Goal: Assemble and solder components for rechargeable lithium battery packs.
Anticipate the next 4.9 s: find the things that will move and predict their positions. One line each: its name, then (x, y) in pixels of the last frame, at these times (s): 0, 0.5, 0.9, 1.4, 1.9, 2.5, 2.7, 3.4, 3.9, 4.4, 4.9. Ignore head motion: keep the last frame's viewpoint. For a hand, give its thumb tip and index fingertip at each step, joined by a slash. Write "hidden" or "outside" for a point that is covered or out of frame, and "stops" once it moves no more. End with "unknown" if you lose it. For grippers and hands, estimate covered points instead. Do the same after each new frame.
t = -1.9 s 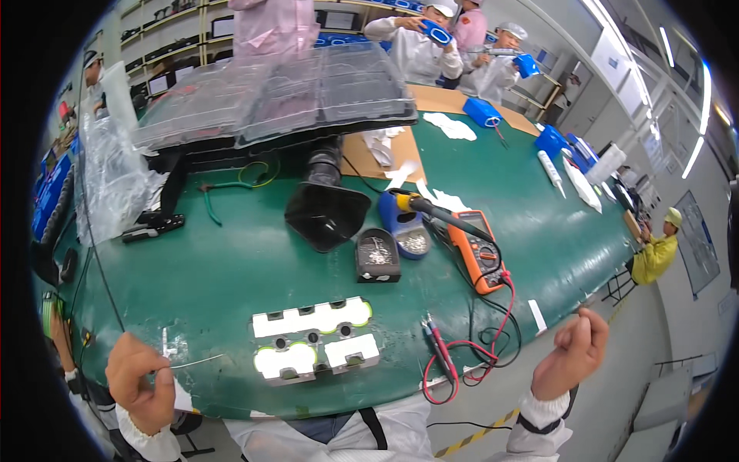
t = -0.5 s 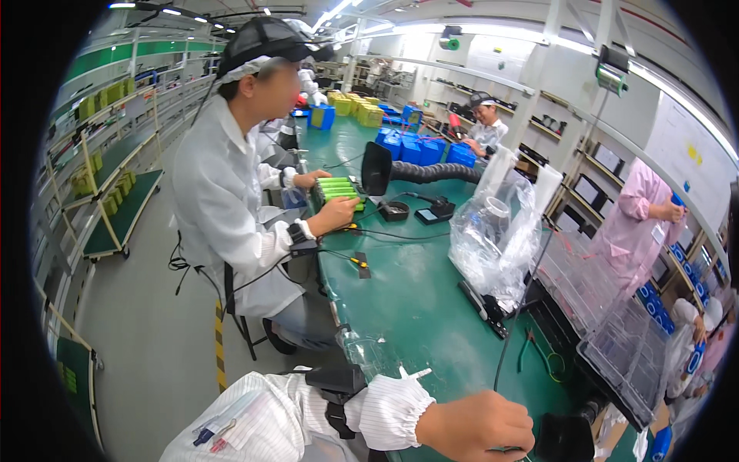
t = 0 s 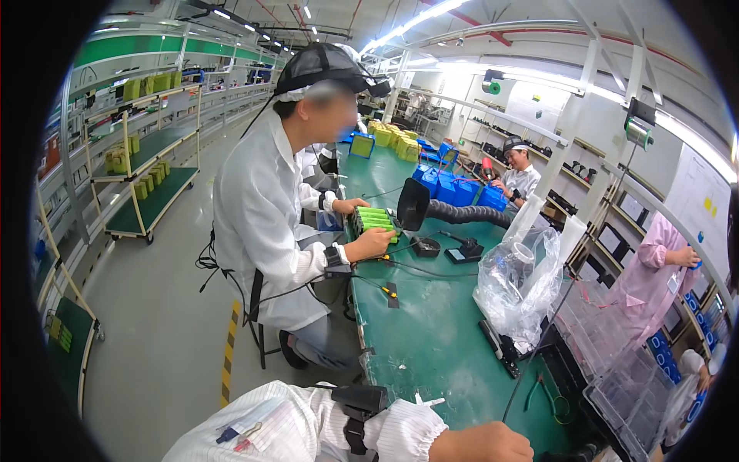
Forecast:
solder wire in black sleeve: (506, 416) outside outside outside outside outside outside outside outside outside (496, 444)
left hand: outside outside outside outside outside outside outside outside outside outside (481, 437)/(484, 436)

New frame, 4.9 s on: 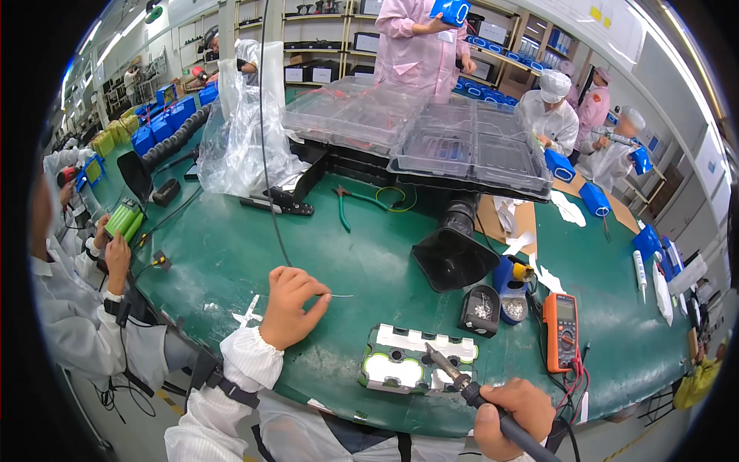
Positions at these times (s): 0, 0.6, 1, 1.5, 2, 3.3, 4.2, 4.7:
green battery pack with nickel plates: (418, 360) (418, 360) (418, 360) (418, 360) (418, 360) (428, 354) (416, 410) (431, 387)
soldering iron: (476, 396) (464, 401) (539, 374) (554, 296) (543, 289) stops
solder wire in black sleeve: (334, 296) (340, 305) (342, 303) (348, 303) (326, 297) (355, 234) stops
left hand: (326, 296)/(325, 294) (330, 305)/(331, 303) (332, 306)/(332, 303) (334, 305)/(335, 301) (313, 298)/(313, 298) (379, 380)/(386, 336) (375, 374)/(378, 423) (394, 345)/(366, 389)
right hand: (483, 405)/(488, 393) (472, 412)/(480, 400) (539, 378)/(548, 366) (549, 295)/(550, 293) (491, 436)/(543, 410) (452, 382)/(449, 348) (451, 387)/(426, 403) (467, 361)/(444, 392)

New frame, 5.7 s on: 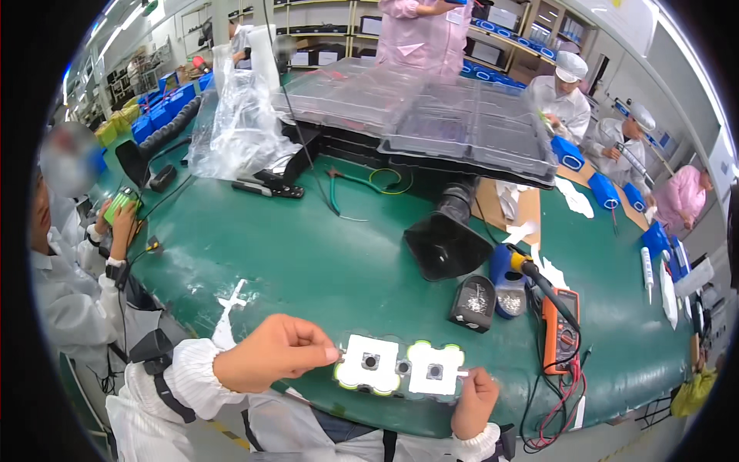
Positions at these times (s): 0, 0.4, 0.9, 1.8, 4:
green battery pack with nickel plates: (400, 368) (408, 378) (414, 368) stops
solder wire in black sleeve: (346, 218) (346, 218) (346, 218) (383, 224) (241, 349)
left hand: (337, 353)/(337, 362) (346, 358)/(349, 366) (326, 286)/(325, 292) (375, 233)/(373, 227) (360, 449)/(340, 437)
right hand: (468, 375)/(461, 386) (468, 379)/(461, 392) (466, 374)/(461, 384) (467, 373)/(464, 366) (565, 329)/(553, 307)

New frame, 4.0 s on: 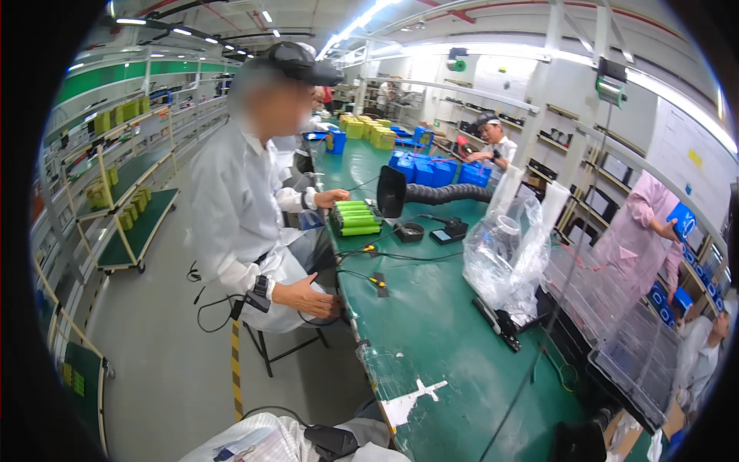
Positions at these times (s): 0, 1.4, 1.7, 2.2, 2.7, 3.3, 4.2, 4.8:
solder wire in black sleeve: (490, 446) outside outside outside outside outside outside outside
left hand: outside outside outside outside outside outside outside (467, 453)/(474, 454)

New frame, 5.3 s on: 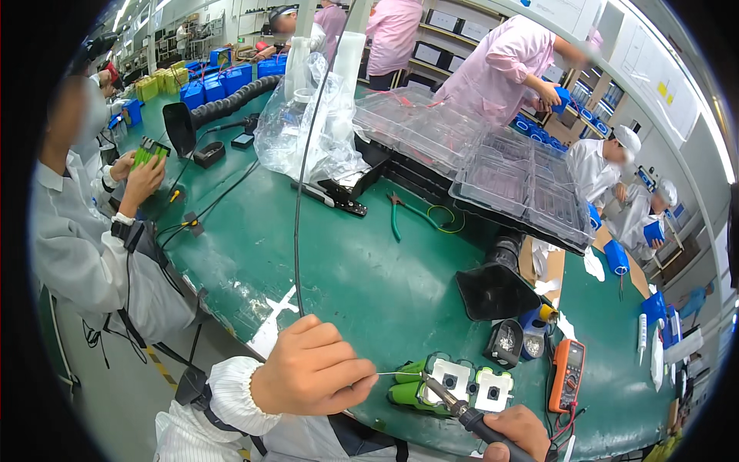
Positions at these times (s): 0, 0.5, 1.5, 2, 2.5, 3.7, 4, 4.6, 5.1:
soldering iron: (475, 422) (486, 418) (474, 418) (473, 417) hidden (540, 377) (565, 334) stops
solder wire in black sleeve: (389, 373) (393, 372) (390, 371) (395, 372) (399, 373) (374, 326) (380, 322) (393, 264) (396, 251)
left hand: (363, 372)/(361, 372) (358, 371)/(360, 372) (364, 372)/(366, 370) (373, 373)/(374, 371) (378, 375)/(378, 373) (343, 327)/(344, 326) (359, 321)/(357, 317) (384, 268)/(380, 265) (381, 254)/(379, 238)

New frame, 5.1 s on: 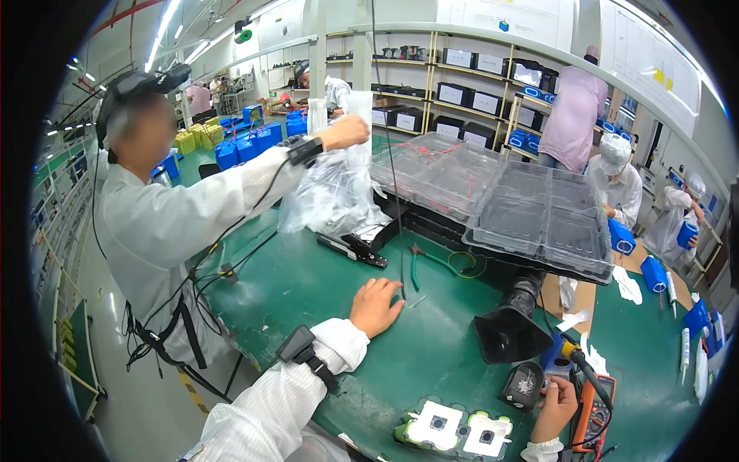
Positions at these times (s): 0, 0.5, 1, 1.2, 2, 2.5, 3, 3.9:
green battery pack with nickel plates: (456, 432) (456, 432) (456, 432) (456, 432) (456, 432) (438, 443) (440, 428) hidden
left hand: (401, 301)/(398, 286) (401, 304)/(399, 288) (408, 306)/(412, 289) (408, 311)/(410, 294) (377, 417)/(406, 384) (394, 432)/(419, 413) (403, 416)/(416, 416) (413, 412)/(432, 408)
right hand: (554, 383)/(551, 379) (557, 383)/(554, 380) (556, 382)/(554, 379) (553, 384)/(551, 380) outside/(515, 431) (467, 460)/(474, 435) (470, 442)/(470, 440) (503, 448)/(505, 435)

